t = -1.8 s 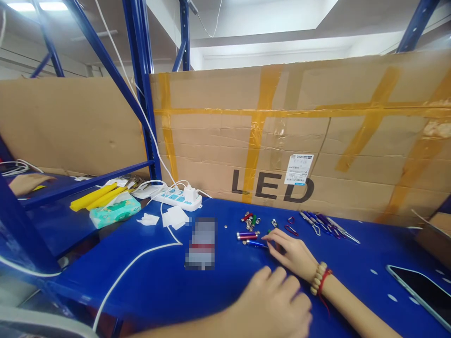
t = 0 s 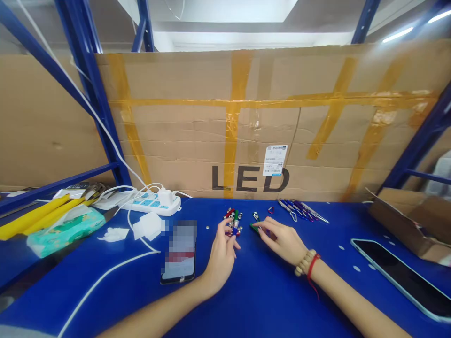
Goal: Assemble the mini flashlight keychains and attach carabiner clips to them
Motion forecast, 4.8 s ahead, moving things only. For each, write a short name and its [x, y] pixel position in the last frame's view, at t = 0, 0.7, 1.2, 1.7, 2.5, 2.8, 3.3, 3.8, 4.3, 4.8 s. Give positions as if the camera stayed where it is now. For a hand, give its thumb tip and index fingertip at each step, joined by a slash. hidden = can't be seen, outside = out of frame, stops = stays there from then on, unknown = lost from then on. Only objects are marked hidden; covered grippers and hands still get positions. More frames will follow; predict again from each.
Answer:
blue mini flashlight body: [233, 231] [241, 235] [237, 233] [231, 230] [231, 229] [227, 232] [222, 232] [232, 242] [246, 247] [249, 252]
left hand: [233, 234]/[232, 220] [244, 240]/[244, 236] [243, 235]/[247, 239] [237, 226]/[242, 236] [236, 223]/[238, 235] [234, 225]/[232, 237] [228, 224]/[230, 239] [233, 225]/[236, 249] [251, 243]/[257, 255] [254, 248]/[257, 267]
right hand: [260, 228]/[253, 227] [274, 224]/[273, 226] [276, 230]/[273, 232] [275, 228]/[271, 227] [266, 227]/[263, 228] [265, 230]/[263, 223] [263, 231]/[261, 225] [266, 234]/[260, 230] [268, 225]/[259, 226] [271, 224]/[266, 221]

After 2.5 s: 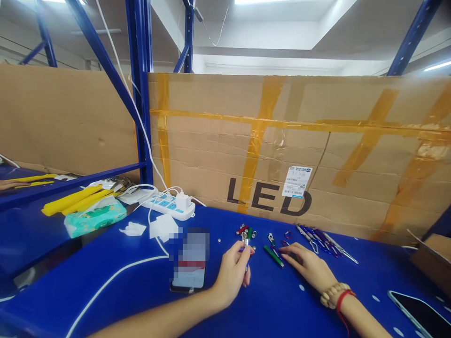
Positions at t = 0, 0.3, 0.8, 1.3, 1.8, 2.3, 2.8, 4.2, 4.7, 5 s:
blue mini flashlight body: [246, 248] [241, 250] [236, 249] [246, 262] [261, 271] [265, 278] outside [261, 268] stops
small silver button battery: hidden hidden hidden hidden hidden [238, 260] [238, 260] [270, 263] [261, 264] [259, 266]
left hand: [252, 243]/[252, 256] [250, 244]/[246, 257] [243, 242]/[243, 259] [249, 244]/[250, 272] [268, 268]/[272, 284] [270, 275]/[272, 298] outside [266, 269]/[268, 279] [260, 268]/[265, 277] [261, 271]/[262, 280]
right hand: [282, 253]/[278, 254] [280, 256]/[278, 248] [278, 257]/[276, 250] [282, 261]/[275, 255] [285, 252]/[274, 251] [287, 251]/[281, 246] [253, 258]/[243, 256] [273, 266]/[270, 267] [267, 271]/[261, 267] [266, 270]/[264, 270]

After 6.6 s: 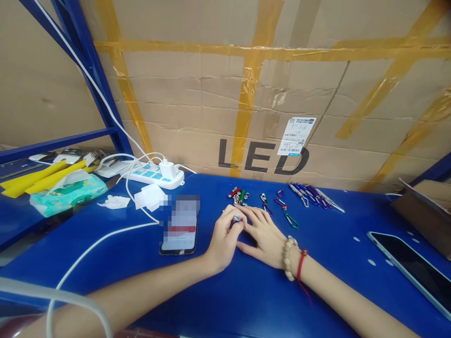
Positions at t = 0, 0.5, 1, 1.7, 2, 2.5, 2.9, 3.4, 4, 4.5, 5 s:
blue mini flashlight body: [236, 221] [236, 218] [235, 216] [233, 213] [234, 214] [243, 227] [246, 228] [240, 231] [238, 215] [245, 234] [246, 240]
left hand: [242, 221]/[243, 231] [238, 222]/[241, 228] [238, 221]/[242, 227] [237, 216]/[240, 218] [238, 216]/[242, 221] [248, 228]/[251, 238] [249, 232]/[253, 241] [253, 231]/[250, 240] [245, 216]/[253, 221] [247, 215]/[257, 244] [255, 222]/[238, 247]
right hand: [236, 242]/[232, 223] [246, 232]/[240, 227] [247, 228]/[242, 227] [245, 227]/[246, 228] [246, 228]/[246, 230] [253, 224]/[249, 223] [260, 222]/[252, 218] [256, 233]/[249, 230] [278, 200]/[273, 199] [271, 211]/[266, 212] [266, 211]/[262, 213]

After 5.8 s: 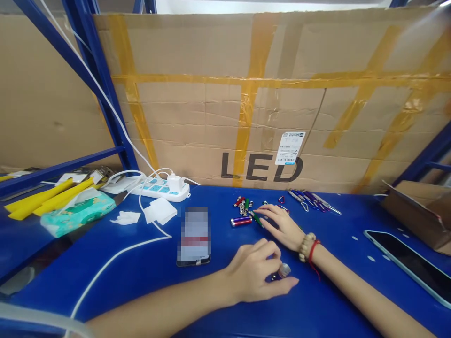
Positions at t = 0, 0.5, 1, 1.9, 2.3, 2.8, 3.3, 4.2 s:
blue mini flashlight body: [279, 272] [279, 264] [271, 256] [260, 233] [257, 230] [247, 221] [249, 224] [255, 230]
small silver button battery: hidden hidden hidden hidden [264, 223] [282, 252] [270, 243] [260, 226]
left hand: [298, 283]/[283, 282] [296, 273]/[280, 266] [286, 257]/[277, 261] [266, 233]/[264, 244] [263, 229]/[264, 238] [252, 220]/[255, 228] [256, 222]/[259, 231] [263, 230]/[263, 238]
right hand: [261, 219]/[254, 212] [255, 219]/[245, 213] [259, 220]/[253, 217] [261, 222]/[263, 225] [268, 223]/[266, 220] [270, 230]/[269, 227] [269, 244]/[267, 245] [268, 231]/[261, 230]

